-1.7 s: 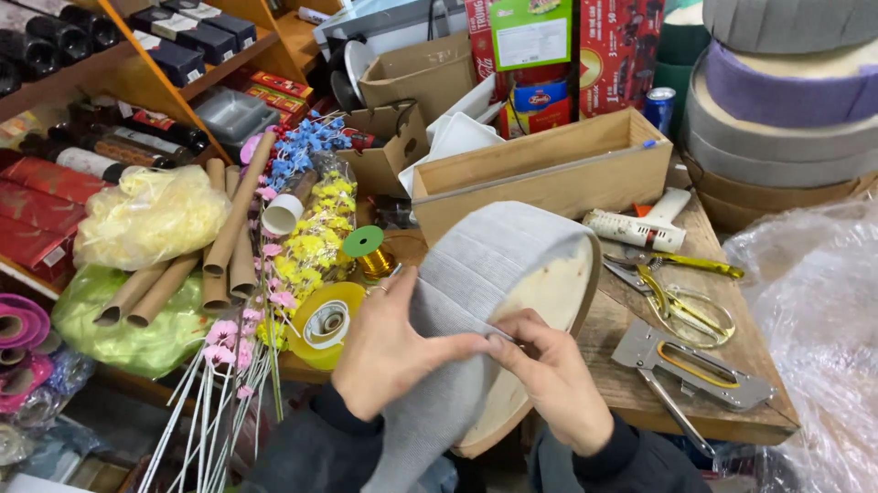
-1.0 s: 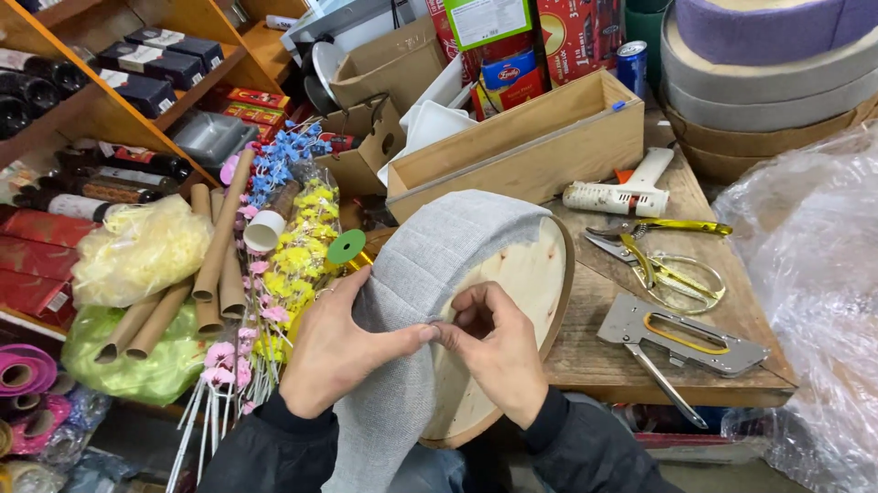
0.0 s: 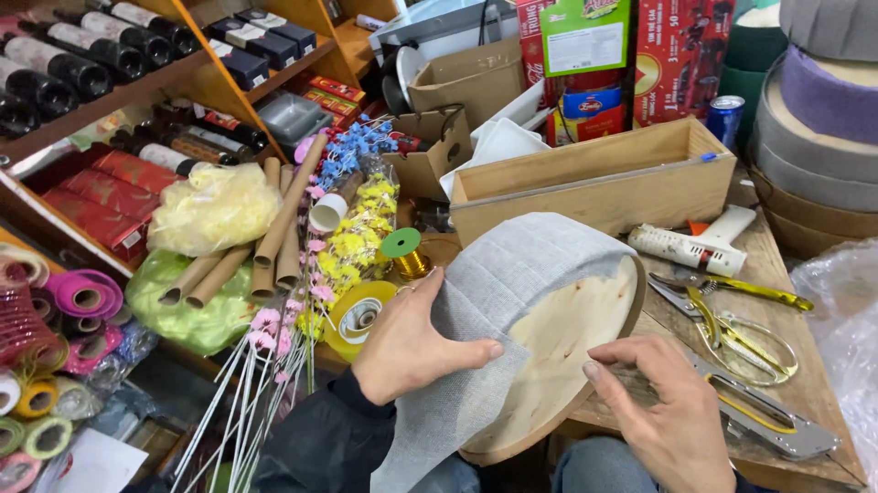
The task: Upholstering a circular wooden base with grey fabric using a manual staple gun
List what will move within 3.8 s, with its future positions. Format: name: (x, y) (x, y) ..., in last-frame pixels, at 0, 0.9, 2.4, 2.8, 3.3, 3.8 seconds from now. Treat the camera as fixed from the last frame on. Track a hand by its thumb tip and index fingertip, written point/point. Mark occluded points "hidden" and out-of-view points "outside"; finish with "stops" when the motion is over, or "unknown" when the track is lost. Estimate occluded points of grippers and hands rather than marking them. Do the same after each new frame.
round wooden base: (542, 340) (538, 340) (531, 326) (544, 337) (580, 329) (572, 326)
grey fabric strip: (477, 312) (477, 309) (473, 307) (516, 337) (669, 251) (665, 253)
metal staple gun: (748, 411) (731, 407) (544, 373) (805, 396) (735, 392) (668, 387)
left hand: (496, 348)/(435, 266) (488, 351)/(433, 265) (496, 345)/(436, 264) (539, 286)/(492, 271) (525, 288)/(528, 278) (557, 292)/(552, 292)
right hand: (590, 371)/(591, 361) (709, 451)/(731, 405) (555, 394)/(556, 364) (771, 406)/(821, 390) (831, 419)/(863, 402) (650, 438)/(694, 391)

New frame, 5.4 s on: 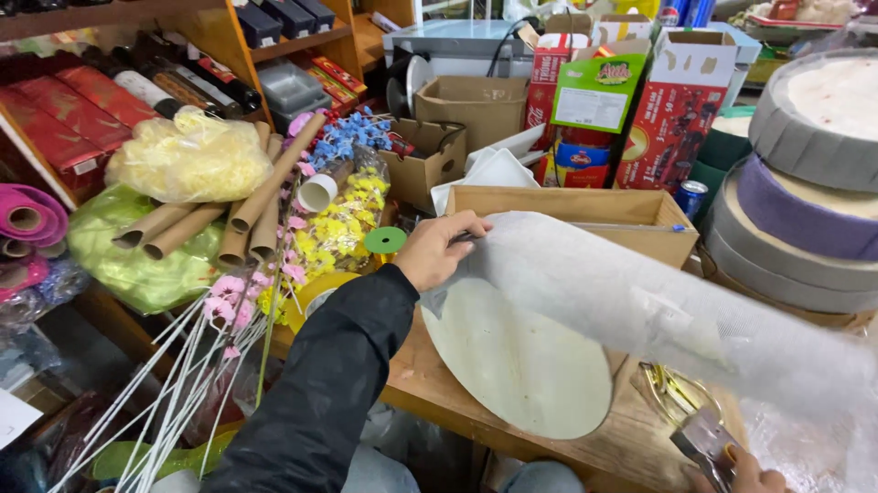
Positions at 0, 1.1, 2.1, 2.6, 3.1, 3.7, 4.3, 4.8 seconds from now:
round wooden base: (521, 331) (514, 352) (508, 366) (508, 366) (508, 366) (508, 366) (529, 362) (570, 351)
grey fabric strip: (638, 301) (518, 363) (514, 357) (517, 380) (521, 383) (521, 381) (525, 377) (513, 333)
left hand: (467, 249)/(481, 240) (480, 339)/(468, 271) (469, 335)/(463, 326) (472, 344)/(457, 351) (474, 353)/(445, 359) (470, 358)/(449, 366) (462, 338)/(454, 328) (553, 371)/(488, 283)

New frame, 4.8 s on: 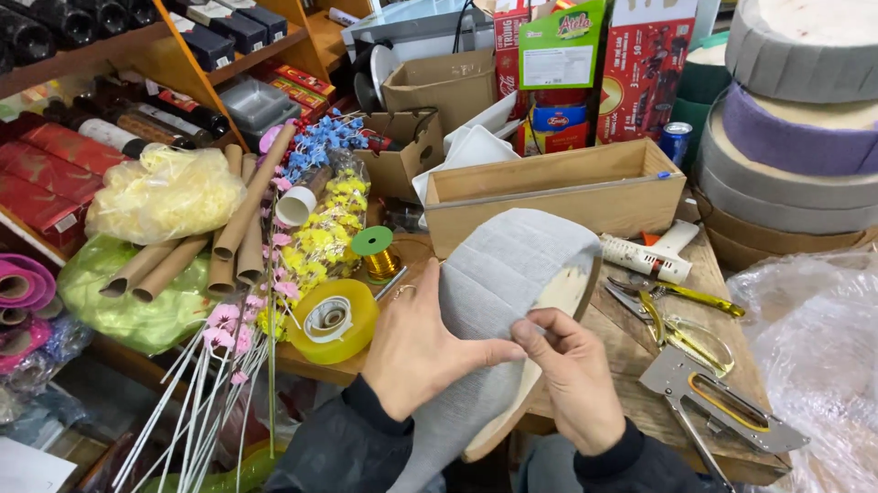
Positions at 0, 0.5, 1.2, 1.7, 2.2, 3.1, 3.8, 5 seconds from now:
round wooden base: (510, 331) (530, 315) (532, 318) (524, 317) (514, 315) (549, 328) (528, 323) (515, 315)
grey fabric strip: (483, 315) (469, 301) (466, 302) (457, 301) (457, 297) (591, 260) (568, 259) (572, 258)
metal staple gun: (716, 408) (715, 401) (581, 392) (524, 363) (515, 359) (824, 416) (590, 356) (661, 426)
left hand: (519, 349)/(448, 270) (494, 326)/(439, 252) (489, 333)/(430, 255) (476, 345)/(423, 262) (477, 344)/(422, 262) (532, 283)/(515, 287) (512, 313)/(518, 292) (480, 292)/(496, 258)
right hand: (520, 331)/(524, 327) (640, 408)/(690, 385) (586, 446)/(581, 391) (529, 399)/(526, 365) (503, 372)/(528, 372) (787, 408)/(772, 405) (619, 411)/(610, 340) (661, 451)/(659, 408)

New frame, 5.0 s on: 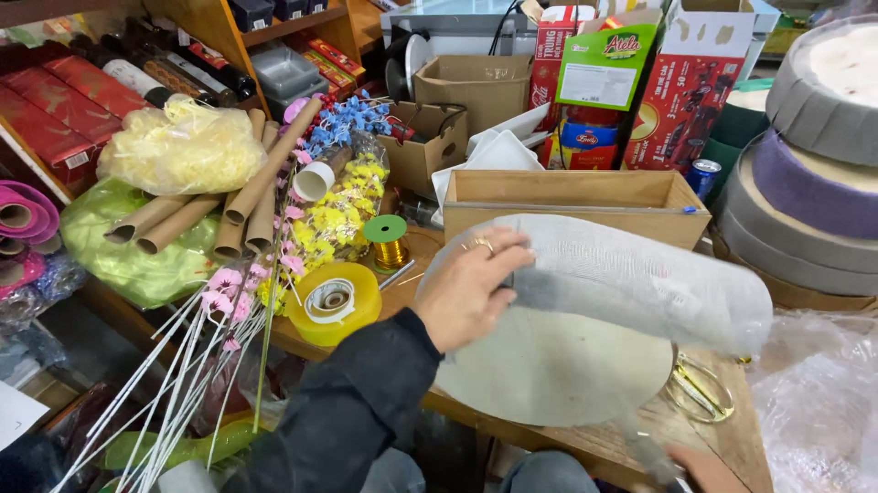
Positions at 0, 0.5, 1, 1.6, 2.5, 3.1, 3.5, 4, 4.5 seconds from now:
round wooden base: (546, 326) (514, 325) (502, 326) (496, 333) (509, 353) (509, 353) (508, 349) (497, 344) (513, 328)
grey fabric strip: (610, 277) (532, 328) (502, 345) (500, 336) (514, 329) (515, 334) (513, 326) (504, 319) (481, 288)
metal staple gun: (656, 459) (674, 410) (638, 436) stops
left hand: (506, 296)/(530, 264) (439, 255)/(477, 225) (431, 279)/(455, 232) (460, 352)/(453, 279) (471, 316)/(459, 328) (461, 320)/(455, 328) (458, 313)/(434, 300) (497, 319)/(453, 290) (494, 338)/(423, 259)
right hand: (652, 484)/(655, 440) (646, 434)/(689, 414) (553, 342)/(568, 288) (548, 352)/(559, 290) (587, 305)/(582, 308) (577, 311)/(573, 308) (575, 301)/(569, 295) (554, 313)/(553, 307) (534, 352)/(529, 340)

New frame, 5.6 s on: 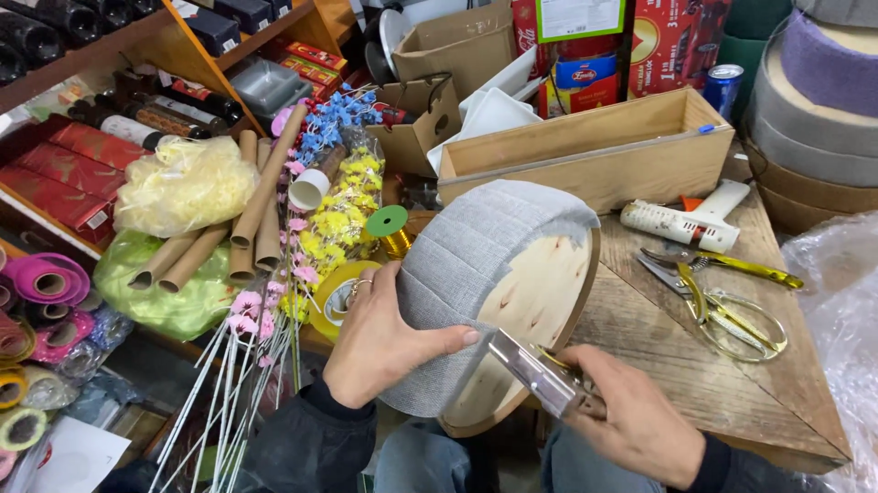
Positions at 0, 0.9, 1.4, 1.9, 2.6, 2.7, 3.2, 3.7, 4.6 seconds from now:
round wooden base: (502, 307) (491, 300) (543, 305) (516, 314) (499, 312) (497, 312) (498, 309) (495, 302) (440, 300)
grey fabric strip: (460, 277) (454, 268) (555, 259) (535, 250) (506, 251) (505, 251) (503, 249) (480, 238) (416, 239)
metal staple gun: (542, 375) (506, 348) (819, 378) (770, 383) (559, 342) (558, 341) (553, 337) (722, 356) (701, 385)
left hand: (472, 336)/(401, 263) (471, 331)/(401, 262) (510, 279)/(520, 244) (531, 281)/(512, 280) (474, 320)/(508, 279) (472, 316)/(506, 279) (475, 319)/(499, 275) (402, 261)/(439, 223) (401, 319)/(381, 261)
right hand: (557, 411)/(556, 368) (505, 362)/(522, 348) (822, 372)/(823, 370) (762, 407)/(773, 388) (592, 387)/(593, 331) (592, 381)/(591, 333) (581, 373)/(594, 333) (695, 380)/(749, 356) (478, 302)/(478, 258)

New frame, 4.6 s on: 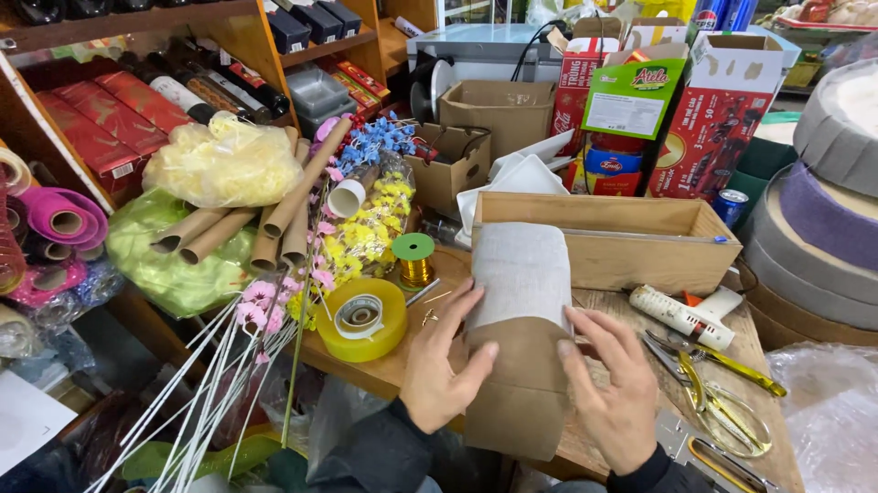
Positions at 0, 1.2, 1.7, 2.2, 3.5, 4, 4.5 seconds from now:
round wooden base: (519, 340) (526, 357) (526, 357) (526, 357) (535, 361) (560, 350) (558, 342)
grey fabric strip: (519, 278) (522, 293) (527, 294) (527, 290) (541, 297) (562, 294) (553, 282)
left hand: (491, 350)/(482, 290) (468, 305)/(473, 307) (471, 304)/(473, 318) (473, 304)/(469, 322) (482, 320)/(478, 317) (555, 369)/(484, 281) (533, 342)/(475, 271)
right hand: (564, 350)/(571, 310) (596, 317)/(590, 307) (598, 335)/(600, 316) (594, 343)/(613, 313) (588, 358)/(599, 331) (542, 372)/(560, 351) outside/(729, 467)

